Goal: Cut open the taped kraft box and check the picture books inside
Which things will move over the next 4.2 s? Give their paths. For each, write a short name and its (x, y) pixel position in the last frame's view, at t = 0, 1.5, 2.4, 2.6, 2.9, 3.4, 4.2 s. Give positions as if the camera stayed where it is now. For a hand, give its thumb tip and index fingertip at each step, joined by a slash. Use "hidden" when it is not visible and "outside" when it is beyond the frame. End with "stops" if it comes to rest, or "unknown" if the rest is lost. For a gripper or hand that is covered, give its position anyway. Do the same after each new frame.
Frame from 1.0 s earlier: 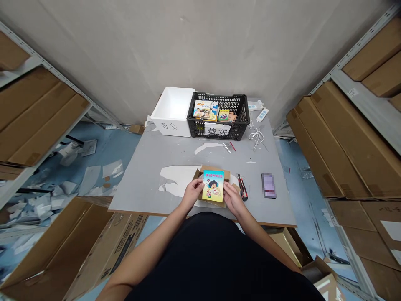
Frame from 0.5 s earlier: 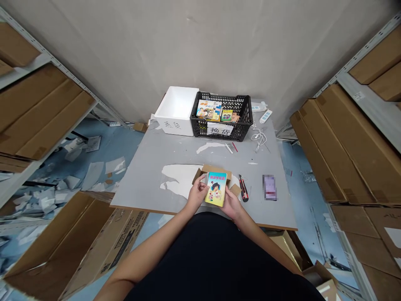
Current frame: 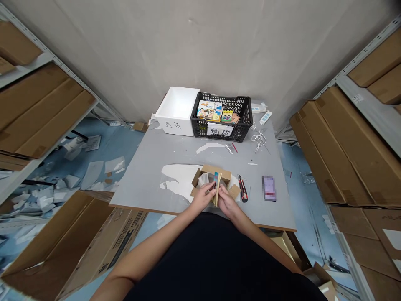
left hand: (216, 190)/(217, 182) (206, 184)/(207, 181) (208, 185)/(205, 175) (208, 186)/(206, 175) (210, 187)/(209, 178) (217, 191)/(216, 180) (208, 185)/(207, 182)
right hand: (218, 189)/(215, 186) (225, 186)/(223, 185) (225, 183)/(220, 181) (225, 182)/(216, 182) (225, 183)/(214, 182) (221, 187)/(216, 183) (224, 184)/(223, 182)

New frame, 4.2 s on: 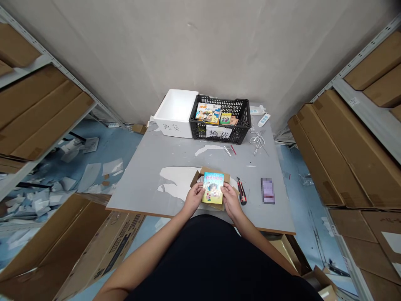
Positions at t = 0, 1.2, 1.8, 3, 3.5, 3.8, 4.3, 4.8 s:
small blue and yellow picture book: (213, 188) (212, 190) (213, 192) (216, 168) (224, 132) (230, 110) (226, 118) (226, 118)
left hand: (206, 188)/(205, 185) (205, 191)/(203, 185) (207, 194)/(204, 189) (209, 164)/(210, 163) (217, 130)/(219, 125) (221, 110)/(223, 106) (214, 127)/(215, 124) (204, 155)/(205, 153)
right hand: (222, 187)/(222, 185) (223, 190)/(220, 189) (225, 192)/(222, 191) (222, 164)/(222, 163) (229, 129)/(229, 126) (234, 110)/(234, 107) (238, 117)/(237, 115) (233, 153)/(231, 152)

